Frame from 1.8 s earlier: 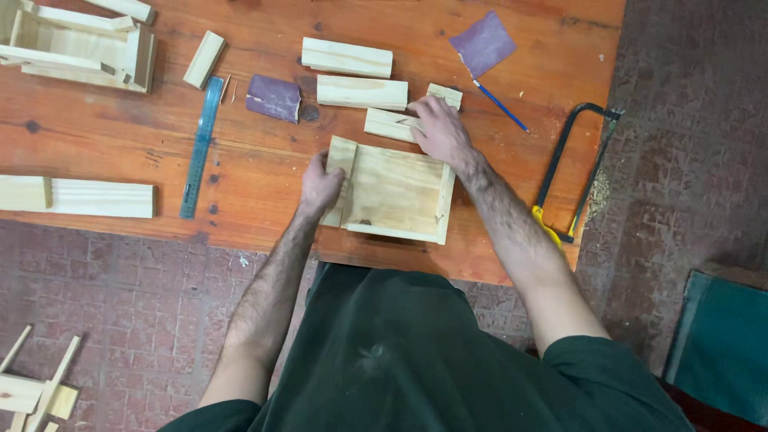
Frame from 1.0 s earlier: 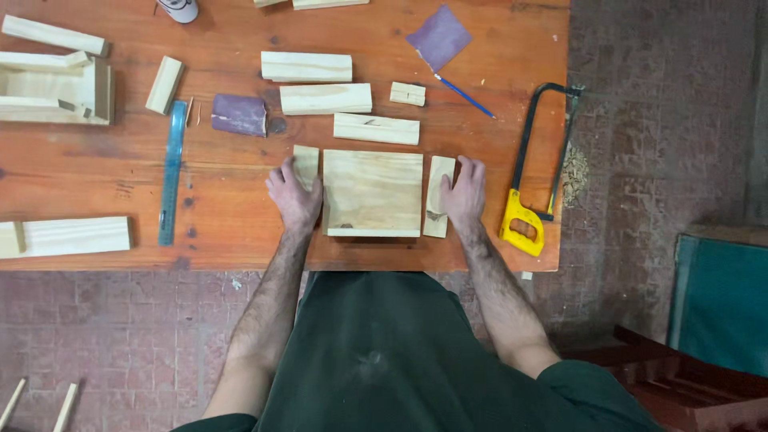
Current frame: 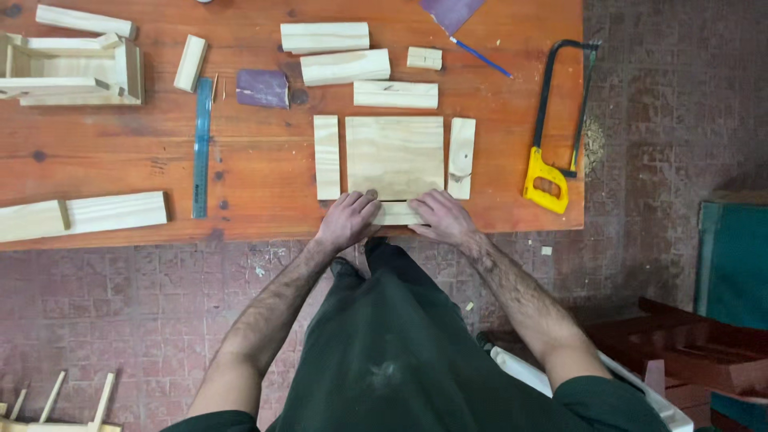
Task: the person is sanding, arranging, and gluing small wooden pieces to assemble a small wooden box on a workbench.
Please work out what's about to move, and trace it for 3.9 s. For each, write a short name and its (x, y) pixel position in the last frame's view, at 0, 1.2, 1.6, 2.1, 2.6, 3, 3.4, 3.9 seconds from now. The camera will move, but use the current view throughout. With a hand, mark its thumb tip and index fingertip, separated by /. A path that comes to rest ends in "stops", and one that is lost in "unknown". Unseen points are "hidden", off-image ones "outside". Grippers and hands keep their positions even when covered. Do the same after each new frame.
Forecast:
white glue bottle with red nozzle: outside outside outside outside (255, 22) (370, 103) (461, 160) (462, 158)
left hand: (384, 227)/(379, 205) (284, 107)/(285, 102) outside outside outside (326, 14)/(349, 23) (469, 95)/(479, 103) (482, 87)/(483, 85)
right hand: (408, 227)/(409, 204) (288, 104)/(286, 89) outside outside (207, 40)/outside (323, 117)/(341, 64) (428, 182)/(447, 139) (442, 177)/(456, 143)

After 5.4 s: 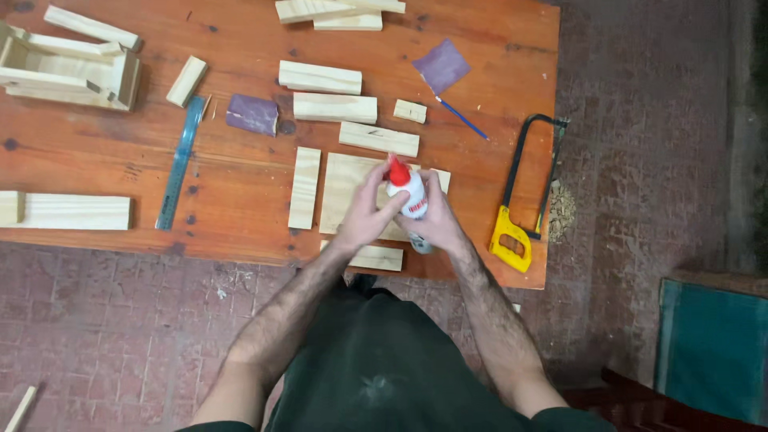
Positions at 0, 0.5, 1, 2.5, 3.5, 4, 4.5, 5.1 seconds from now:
white glue bottle with red nozzle: (410, 198) (409, 194) (417, 162) (379, 146) (390, 145) (394, 146) (406, 148) (418, 150)
left hand: (413, 197)/(399, 162) (375, 158)/(379, 163) (384, 168)/(380, 164) (369, 179)/(366, 175) (385, 184)/(377, 176) (389, 186)/(382, 179) (396, 188)/(391, 182) (405, 190)/(400, 184)
right hand: (392, 219)/(410, 181) (421, 214)/(434, 183) (417, 157)/(422, 159) (373, 148)/(380, 152) (382, 149)/(389, 152) (384, 150)/(391, 154) (396, 151)/(403, 154) (406, 153)/(414, 156)

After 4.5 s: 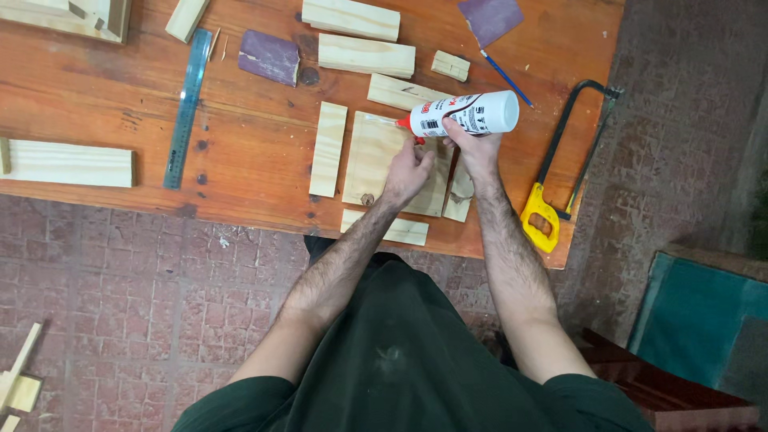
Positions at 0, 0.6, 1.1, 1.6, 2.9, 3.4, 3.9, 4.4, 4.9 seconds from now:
white glue bottle with red nozzle: (461, 115) (473, 118) (484, 120) (494, 123) (513, 132) (520, 136) (530, 145) (525, 158) (519, 163)
left hand: (431, 154)/(424, 146) (441, 157)/(434, 148) (450, 157)/(442, 148) (461, 160)/(451, 149) (476, 167)/(467, 157) (479, 168)/(471, 158) (489, 172)/(480, 162) (483, 148)/(497, 157) (479, 153)/(483, 157)
right hand: (442, 115)/(449, 119) (454, 118)/(461, 121) (465, 120)/(471, 125) (474, 120)/(480, 127) (494, 130)/(499, 135) (501, 134)/(505, 137) (515, 142)/(521, 143) (510, 155)/(532, 143) (512, 159)/(526, 154)

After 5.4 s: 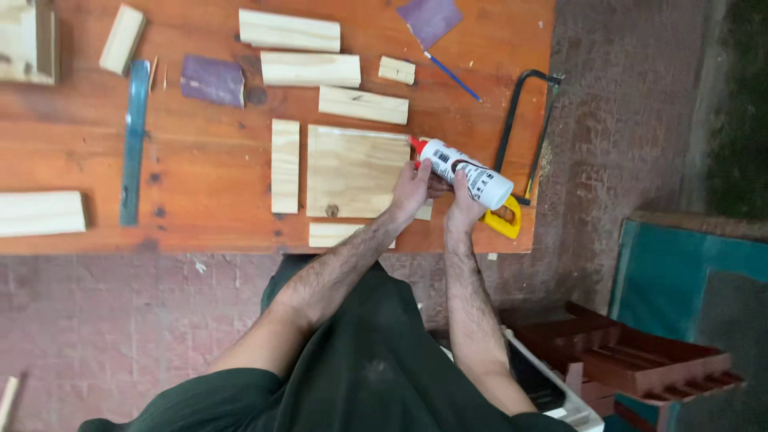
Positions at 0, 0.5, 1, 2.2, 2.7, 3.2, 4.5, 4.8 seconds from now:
white glue bottle with red nozzle: (464, 173) (457, 174) (457, 178) (459, 195) (460, 204) (462, 209) (458, 228) (456, 231)
left hand: (428, 155)/(429, 162) (430, 157)/(426, 168) (424, 160)/(422, 167) (427, 179)/(424, 184) (429, 185)/(426, 192) (431, 190)/(427, 196) (428, 212)/(425, 215) (426, 215)/(423, 217)
right hand: (457, 166)/(484, 166) (458, 166)/(479, 171) (454, 168)/(478, 172) (454, 186)/(487, 191) (456, 195)/(479, 200) (455, 200)/(480, 205) (450, 220)/(472, 226) (450, 224)/(468, 229)

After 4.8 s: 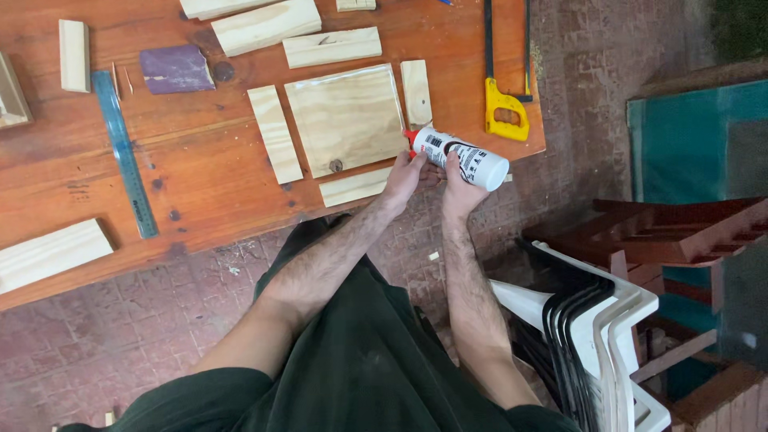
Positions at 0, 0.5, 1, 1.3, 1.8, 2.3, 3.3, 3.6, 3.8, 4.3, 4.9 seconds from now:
white glue bottle with red nozzle: (458, 157) (459, 166) (460, 177) (462, 179) (470, 180) (423, 152) (368, 148) (366, 148) (367, 147) (371, 146) (380, 142)
left hand: (424, 151)/(422, 155) (425, 158)/(424, 163) (426, 166)/(426, 170) (427, 170)/(427, 175) (431, 166)/(434, 172) (370, 149)/(388, 156) (326, 160)/(361, 152) (326, 159)/(362, 152) (325, 161)/(364, 153) (331, 160)/(368, 151) (338, 154)/(373, 146)
right hand: (450, 152)/(470, 152) (453, 159)/(470, 159) (455, 169)/(474, 168) (455, 173)/(473, 173) (460, 176)/(484, 174) (414, 155)/(435, 137) (356, 161)/(364, 150) (355, 160)/(360, 151) (353, 161)/(359, 155) (361, 158)/(367, 153) (368, 158)/(373, 149)

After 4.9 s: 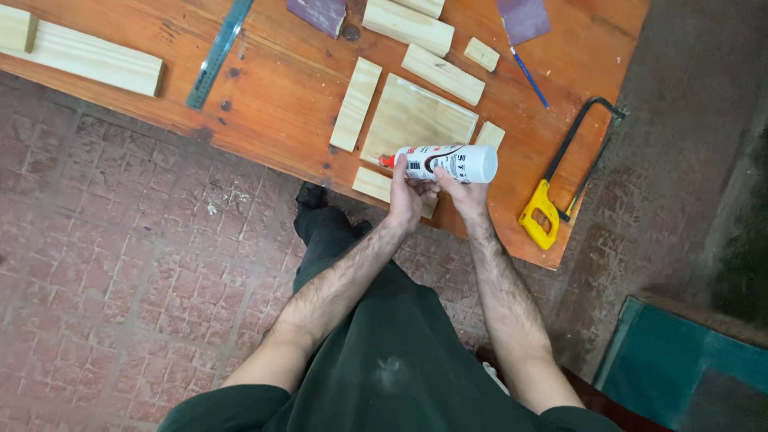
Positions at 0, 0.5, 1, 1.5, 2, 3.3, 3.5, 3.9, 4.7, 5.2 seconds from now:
white glue bottle with red nozzle: (443, 163) (448, 167) (457, 171) (464, 173) (470, 177) (497, 186) (500, 186) (505, 190) (511, 195) (525, 200)
left hand: (400, 154)/(430, 168) (406, 157)/(434, 172) (417, 160)/(442, 176) (424, 163)/(448, 180) (431, 164)/(452, 180) (456, 173)/(476, 191) (459, 174)/(478, 191) (464, 176)/(482, 194) (474, 180)/(489, 197) (488, 183)/(501, 199)
right hand: (431, 164)/(439, 160) (440, 166)/(446, 164) (449, 169)/(456, 168) (457, 173)/(465, 160) (462, 177)/(474, 161) (485, 188)/(498, 177) (489, 187)/(501, 179) (497, 190)/(508, 179) (501, 199)/(519, 180) (521, 200)/(537, 188)

